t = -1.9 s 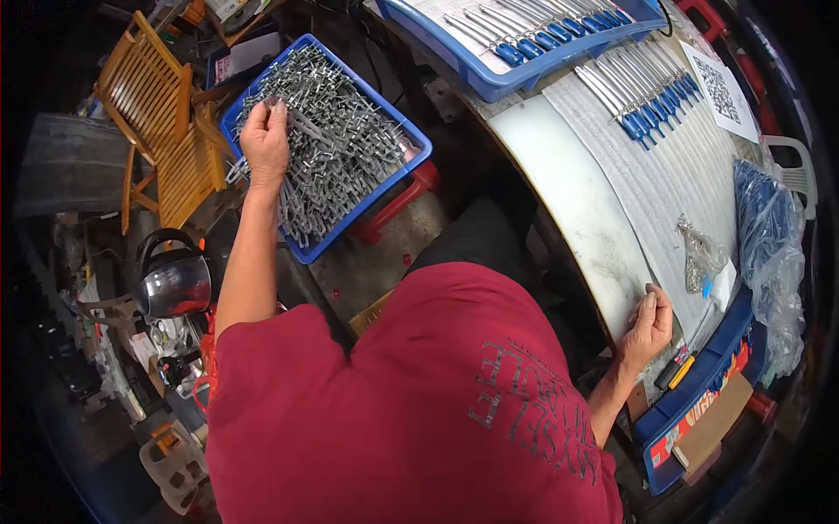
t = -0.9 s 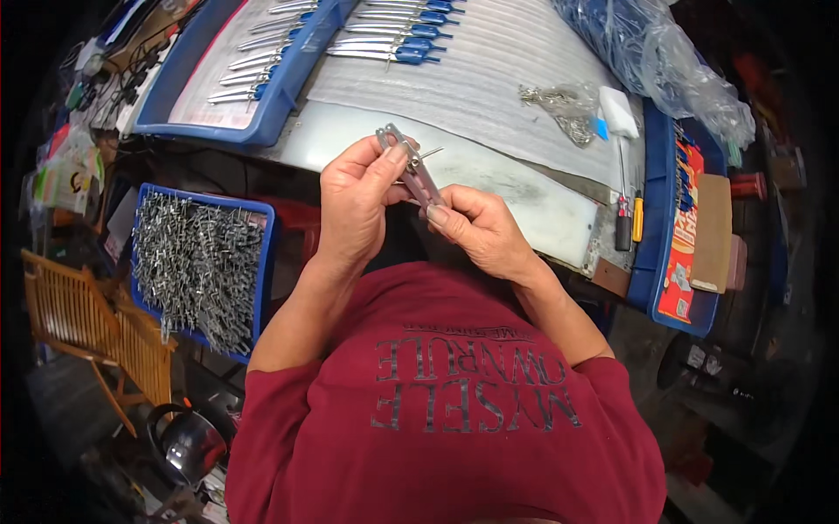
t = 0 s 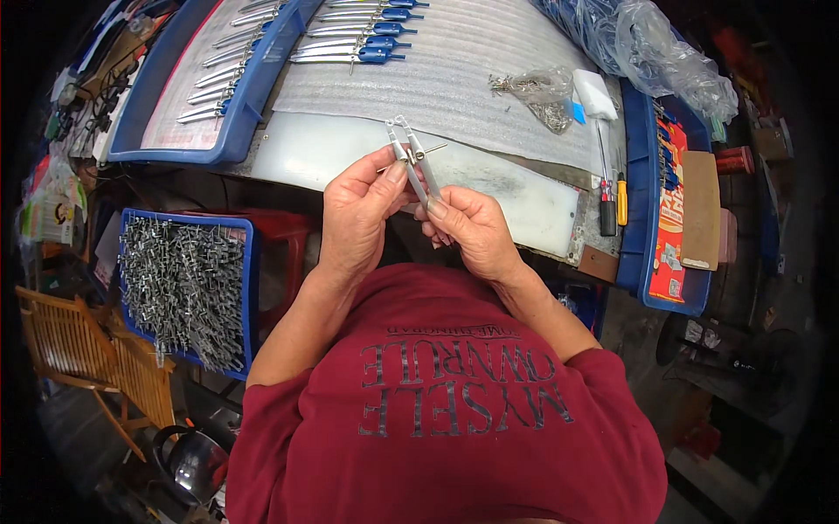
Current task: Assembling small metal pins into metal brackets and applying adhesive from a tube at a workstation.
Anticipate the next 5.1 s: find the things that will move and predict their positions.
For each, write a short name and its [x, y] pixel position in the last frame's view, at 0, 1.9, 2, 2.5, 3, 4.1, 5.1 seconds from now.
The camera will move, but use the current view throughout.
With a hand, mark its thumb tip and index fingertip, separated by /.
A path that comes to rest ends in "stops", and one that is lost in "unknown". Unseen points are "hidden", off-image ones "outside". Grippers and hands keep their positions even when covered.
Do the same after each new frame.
metal compass frame with cross screw: [417, 168] [445, 195] [444, 196] [443, 202] [440, 204] [438, 198] [442, 216]
left hand: [397, 165]/[411, 147] [438, 188]/[443, 171] [437, 188]/[442, 173] [436, 193]/[439, 183] [435, 194]/[436, 186] [431, 187]/[434, 179] [441, 201]/[445, 191]
right hand: [433, 203]/[418, 217] [463, 185]/[452, 177] [461, 186]/[451, 178] [451, 195]/[451, 188] [449, 197]/[448, 194] [448, 187]/[444, 185] [464, 174]/[463, 175]

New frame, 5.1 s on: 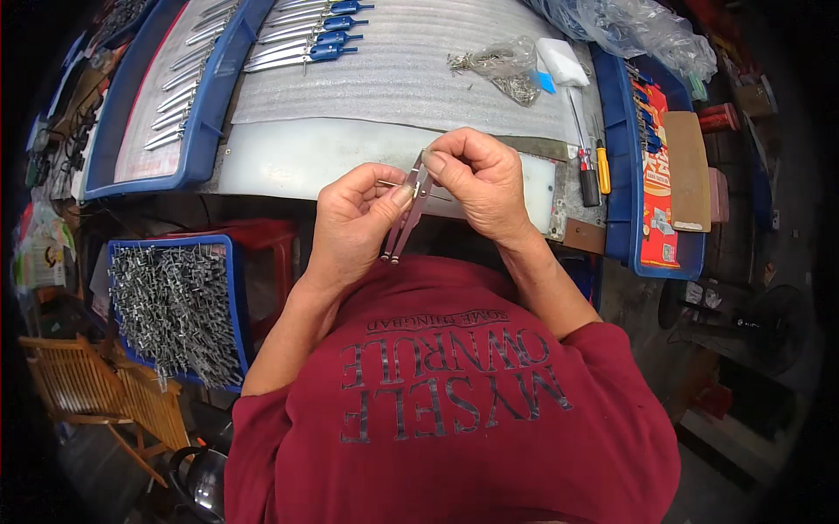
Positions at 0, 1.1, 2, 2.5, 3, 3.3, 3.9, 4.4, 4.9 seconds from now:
metal compass frame with cross screw: [409, 207] [412, 208] [414, 199] [415, 196] [424, 189] [435, 172] [423, 172] [422, 177] [429, 172]
left hand: [406, 192]/[409, 181] [408, 190]/[413, 188] [416, 172]/[421, 167] [414, 177]/[418, 166] [413, 176]/[440, 191] [420, 181]/[445, 198] [405, 190]/[403, 163] [409, 193]/[406, 165] [408, 185]/[413, 161]
right hand: [426, 161]/[425, 162] [444, 147]/[431, 161] [437, 136]/[435, 136] [440, 136]/[436, 137] [454, 138]/[451, 138] [458, 148]/[454, 145] [477, 161]/[462, 161] [454, 161]/[457, 175] [457, 157]/[459, 171]

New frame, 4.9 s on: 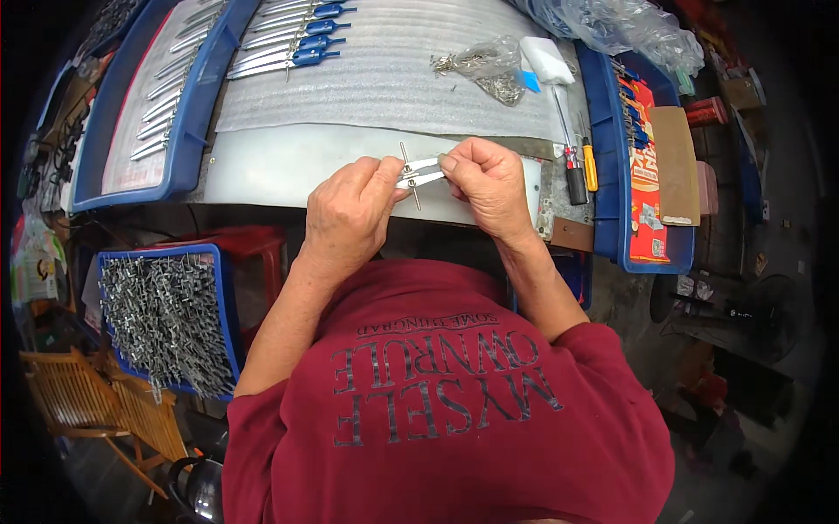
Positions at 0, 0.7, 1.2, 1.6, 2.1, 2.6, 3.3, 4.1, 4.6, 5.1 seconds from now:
metal compass frame with cross screw: [414, 176] [413, 147] stops
left hand: [393, 189]/[397, 165] [399, 162]/[396, 139] stops
right hand: [442, 159]/[444, 173] [462, 113]/[461, 123] [480, 69]/[480, 75] [508, 45]/[509, 43] [499, 63]/[502, 53] [499, 80]/[501, 71] [592, 18]/[589, 15] [537, 6]/[543, 5] [543, 7]/[540, 10] [585, 3]/[573, 2]

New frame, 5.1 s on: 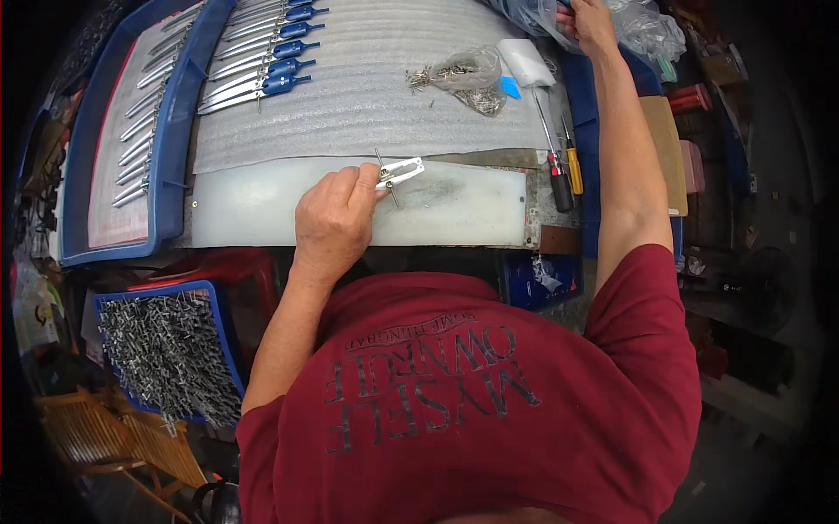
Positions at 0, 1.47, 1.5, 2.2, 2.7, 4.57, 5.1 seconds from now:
metal compass frame with cross screw: [393, 174] [397, 171] [397, 171] [393, 180] [390, 179] [404, 225] [409, 240]
blue plastic compass cap: hidden [464, 172] [462, 172] [444, 195] [460, 176] [452, 222] [446, 235]
left hand: [381, 189]/[373, 173] [377, 188]/[376, 165] [378, 188]/[376, 167] [376, 196]/[375, 174] [373, 197]/[373, 174] [383, 240]/[384, 219] [395, 252]/[395, 228]
right hand: outside [466, 164]/[470, 150] [466, 168]/[471, 153] [450, 207]/[456, 180] [459, 189]/[470, 171] [452, 235]/[453, 211] [446, 251]/[443, 224]

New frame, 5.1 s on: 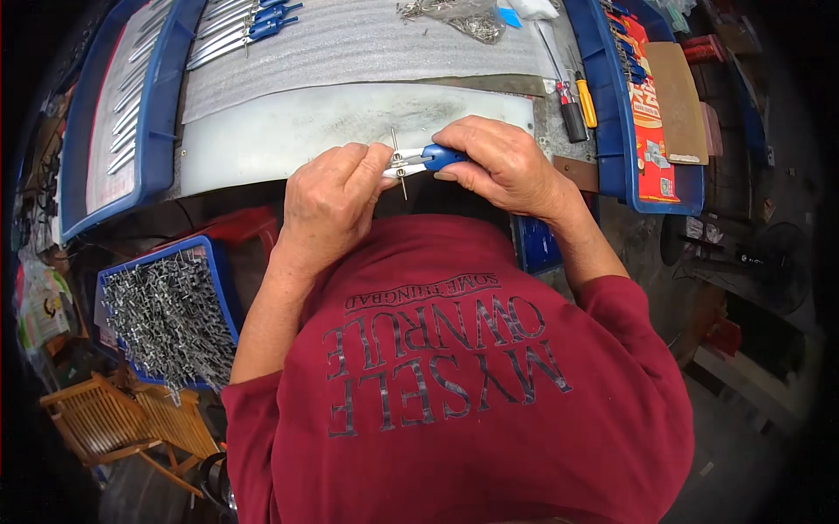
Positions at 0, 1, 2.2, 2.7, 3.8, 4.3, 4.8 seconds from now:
blue plastic compass cap: [443, 157] [432, 163] [432, 151] [431, 148] stops
right hand: [445, 175]/[439, 145] [439, 180]/[429, 146] [440, 167]/[431, 136] [441, 164]/[429, 132] [438, 163]/[429, 120] [436, 163]/[433, 127] [437, 163]/[433, 128]

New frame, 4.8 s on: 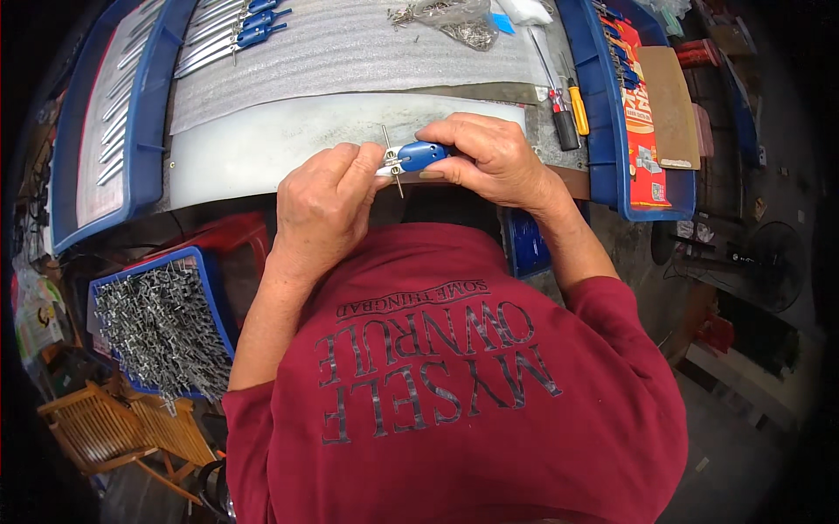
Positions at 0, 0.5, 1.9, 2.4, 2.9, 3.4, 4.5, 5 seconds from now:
metal compass frame with cross screw: [389, 162] [391, 162] [389, 161] [381, 155] [376, 144] [371, 134] [369, 125] [368, 125]
blue plastic compass cap: [421, 156] [422, 154] [421, 154] [413, 146] [406, 135] [402, 123] [399, 113] [398, 113]
left hand: [381, 178]/[378, 154] [381, 178]/[379, 152] [377, 176]/[378, 152] [373, 169]/[369, 146] [368, 160]/[363, 134] [363, 148]/[359, 125] [362, 140]/[357, 119] [366, 139]/[356, 122]
right hand: [428, 175]/[425, 140] [429, 173]/[425, 139] [428, 174]/[425, 135] [436, 165]/[431, 115] [443, 150]/[440, 108] [449, 125]/[446, 93] [421, 40]/[430, 40] [427, 84]/[433, 89]

